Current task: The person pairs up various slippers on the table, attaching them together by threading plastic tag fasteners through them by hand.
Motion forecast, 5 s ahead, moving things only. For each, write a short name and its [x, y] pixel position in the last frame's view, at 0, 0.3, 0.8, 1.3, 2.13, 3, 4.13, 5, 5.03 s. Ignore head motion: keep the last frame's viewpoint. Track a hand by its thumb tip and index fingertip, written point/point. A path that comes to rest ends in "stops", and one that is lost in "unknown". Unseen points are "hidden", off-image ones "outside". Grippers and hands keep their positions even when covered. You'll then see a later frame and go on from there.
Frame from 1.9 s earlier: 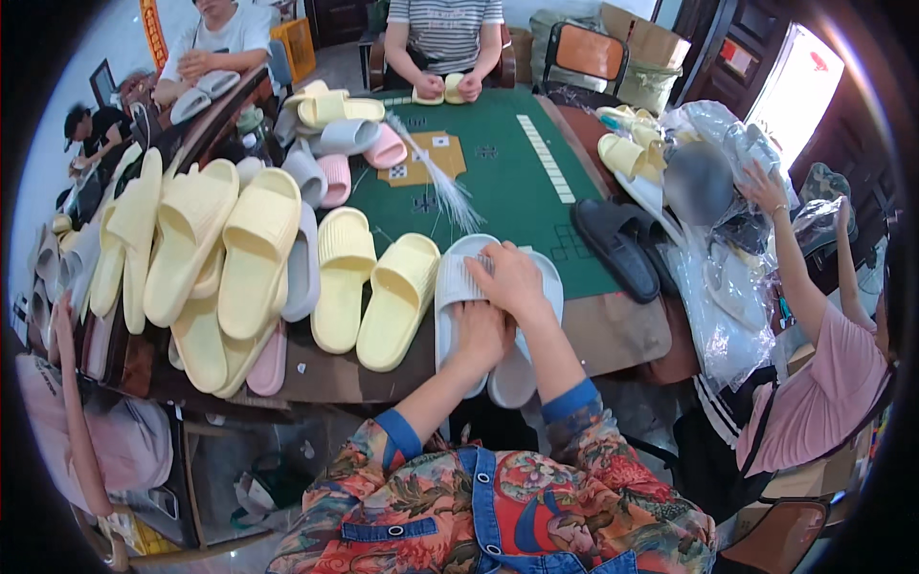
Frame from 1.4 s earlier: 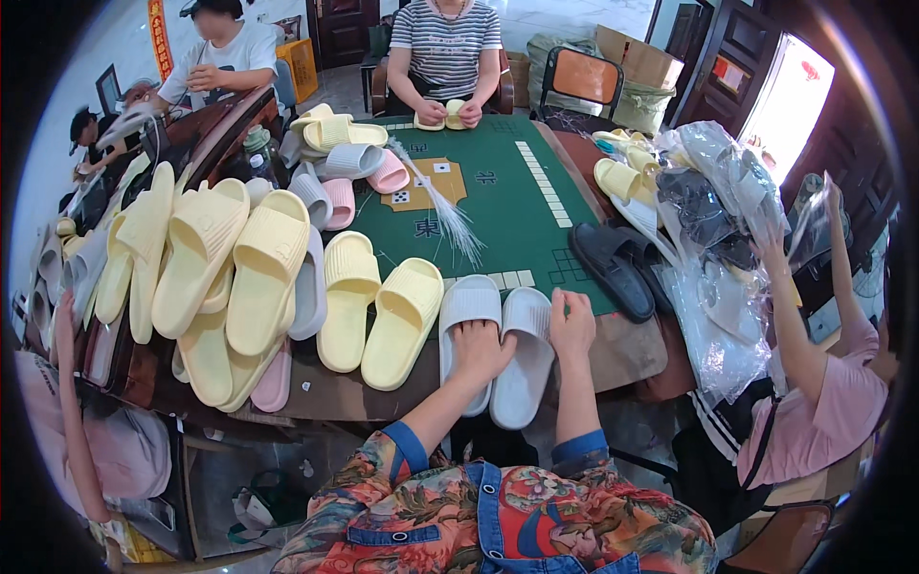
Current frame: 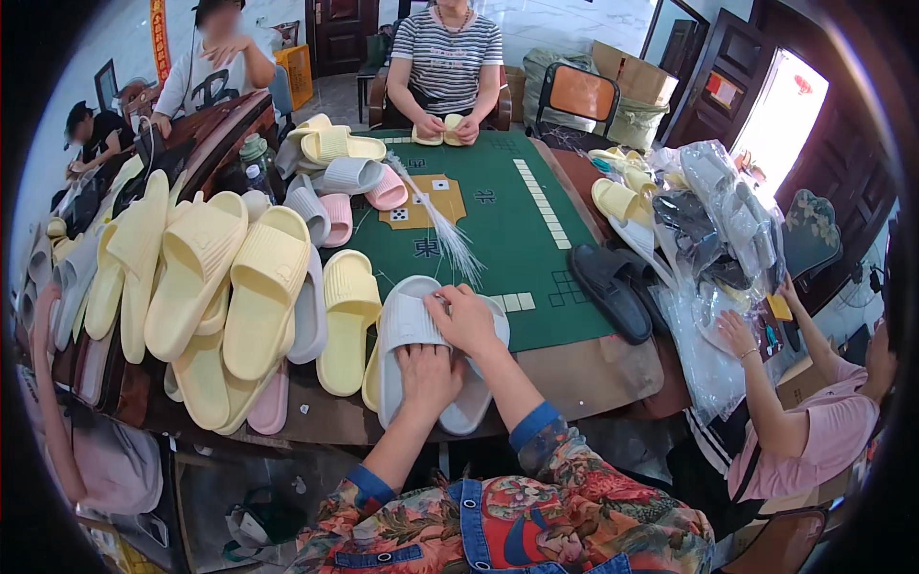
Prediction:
pair of light gray slippers: [438, 352] [436, 351] [442, 358] [426, 360] [100, 246] [113, 263] [103, 290] stops
pair of black slippers: [616, 291] [616, 291] [616, 291] [616, 291] [616, 291] [616, 291] [473, 373] [487, 377] [487, 377]
pale yellow slipper: [375, 376] [375, 376] [375, 376] [375, 376] [375, 376] [375, 376] [375, 376] [408, 337] [407, 336]
thin plastic tag fastener: hidden hidden hidden hidden hidden hidden [491, 366] [508, 378] [502, 376]
left hand: [458, 357]/[445, 334] [459, 360]/[444, 337] [462, 358]/[445, 332] [443, 359]/[431, 335] [81, 238]/[75, 240] [66, 262]/[65, 240] [471, 405]/[472, 382] [412, 384]/[403, 359] [404, 381]/[391, 354]
right hand: [432, 302]/[443, 296] [460, 297]/[468, 300] [465, 308]/[475, 311] [523, 294]/[515, 300] [496, 329]/[501, 339] [502, 331]/[505, 337] [492, 369]/[504, 369] [522, 386]/[529, 369] [518, 388]/[525, 371]

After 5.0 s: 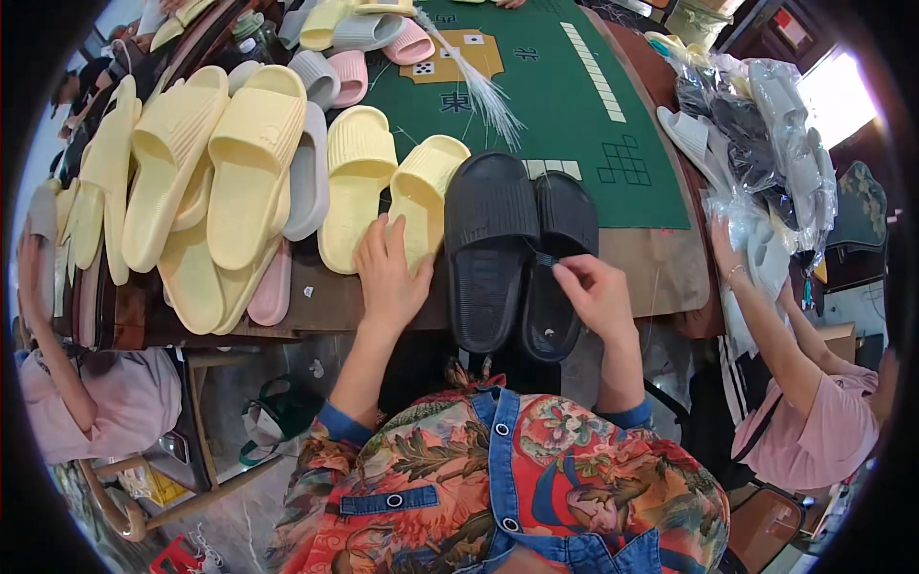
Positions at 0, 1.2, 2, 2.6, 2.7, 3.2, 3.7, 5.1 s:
pair of black slippers: [520, 254] [537, 244] [540, 248] [538, 260] stops
thin plastic tag fastener: [540, 257] [562, 160] [545, 208] [542, 183] [542, 181] [556, 182] [559, 165] [545, 172]
left hand: [423, 255]/[408, 222] [543, 256]/[535, 221] [545, 239]/[547, 219] [536, 173]/[535, 172] [534, 174]/[536, 171] [545, 198]/[545, 184] [550, 165]/[545, 163] [538, 169]/[534, 170]
right hand: [557, 274]/[567, 254] [572, 149]/[579, 148] [552, 203]/[558, 201] [553, 191]/[552, 182] [553, 186]/[555, 180] [570, 177]/[570, 181] [565, 177]/[564, 175] [557, 181]/[560, 180]

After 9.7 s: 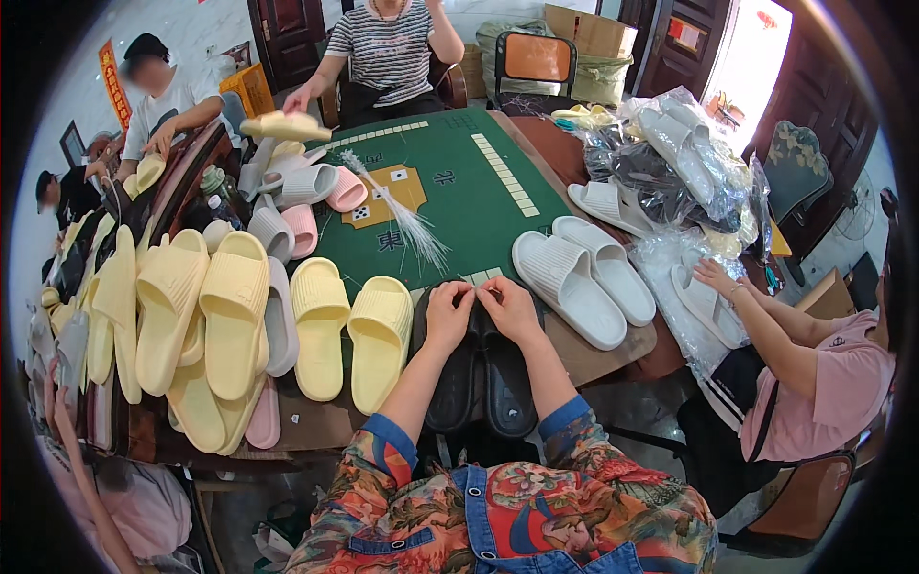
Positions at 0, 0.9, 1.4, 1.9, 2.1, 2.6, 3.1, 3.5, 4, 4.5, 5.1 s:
pair of black slippers: [478, 362] [478, 362] [478, 362] [478, 362] [478, 362] [478, 362] [478, 362] [478, 362] [486, 350] [473, 338] [430, 290]
left hand: [471, 291]/[468, 290] [462, 286]/[461, 289] [467, 288]/[466, 291] [463, 286]/[462, 290] [460, 284]/[458, 288] [464, 286]/[461, 289] [464, 286]/[460, 289] [454, 276]/[452, 279] [450, 344]/[438, 315] [423, 371]/[409, 343] [340, 404]/[337, 398]
right hand: [481, 291]/[487, 289] [479, 295]/[486, 294] [480, 296]/[487, 294] [479, 294]/[485, 295] [479, 295]/[486, 295] [479, 294]/[487, 295] [479, 295]/[487, 294] [491, 286]/[496, 284] [480, 344]/[501, 345] [475, 339]/[494, 347] [436, 287]/[453, 287]

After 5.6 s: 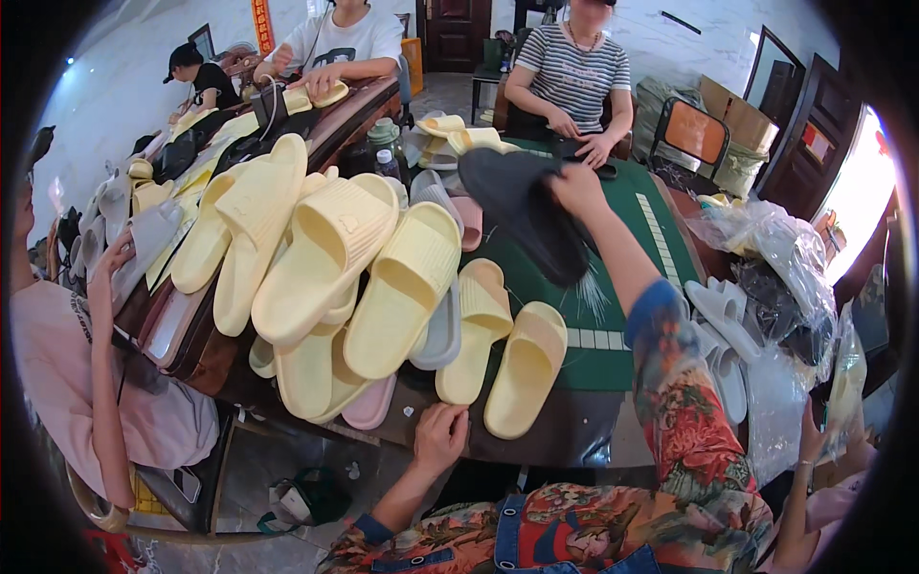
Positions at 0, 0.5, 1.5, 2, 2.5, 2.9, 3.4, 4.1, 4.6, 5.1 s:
pair of black slippers: [523, 208] [483, 155] stops
pair of light gray slippers: [718, 319] [718, 319] [718, 319] [718, 319] [718, 319] [678, 335] [653, 305] [611, 425] [610, 419] [604, 423]
left hand: [466, 413]/[465, 408] [467, 415]/[466, 409] [539, 413]/[548, 419] [572, 465]/[574, 465] [543, 457]/[543, 460] [536, 470]/[536, 466] [528, 463]/[529, 459] [575, 448]/[585, 411] [555, 406]/[576, 377] [562, 407]/[576, 380]
right hand: [549, 175]/[561, 185] [522, 193]/[517, 204] [714, 364]/[709, 362] [673, 395]/[662, 399] [726, 348]/[724, 349] [665, 302]/[686, 298] [657, 290]/[663, 287] [597, 428]/[614, 415] [612, 420]/[620, 412] [615, 411]/[616, 415]

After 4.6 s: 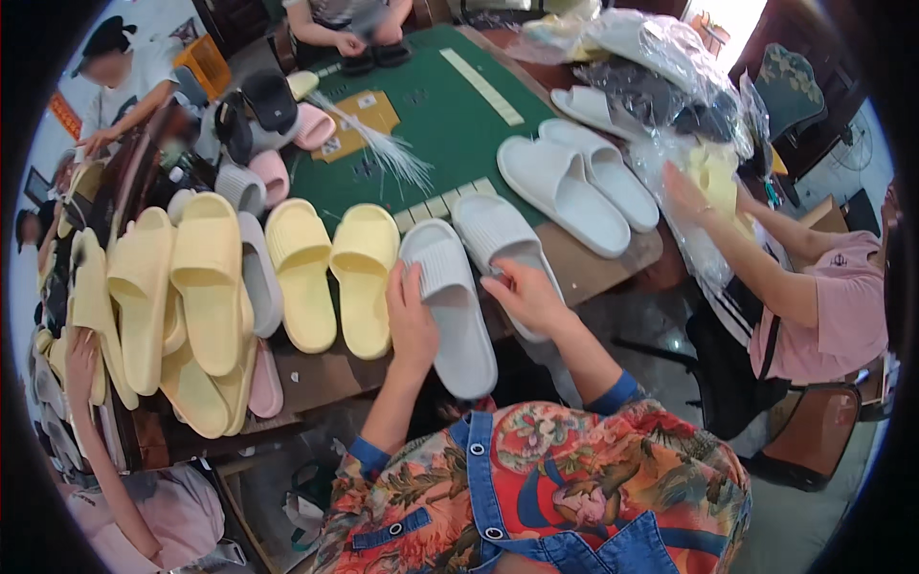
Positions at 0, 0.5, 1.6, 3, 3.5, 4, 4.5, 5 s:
left hand: [417, 301]/[416, 264] [428, 299]/[423, 266] [441, 301]/[422, 269] [367, 283]/[378, 252] [453, 288]/[444, 248] [460, 334]/[478, 340] [395, 330]/[395, 332] [447, 347]/[437, 347]
right hand: [485, 287]/[494, 273] [483, 276]/[491, 278] [470, 295]/[489, 297] [474, 280]/[494, 278] [499, 270]/[503, 269] [589, 207]/[576, 209] [671, 203]/[653, 199] [479, 348]/[470, 338]

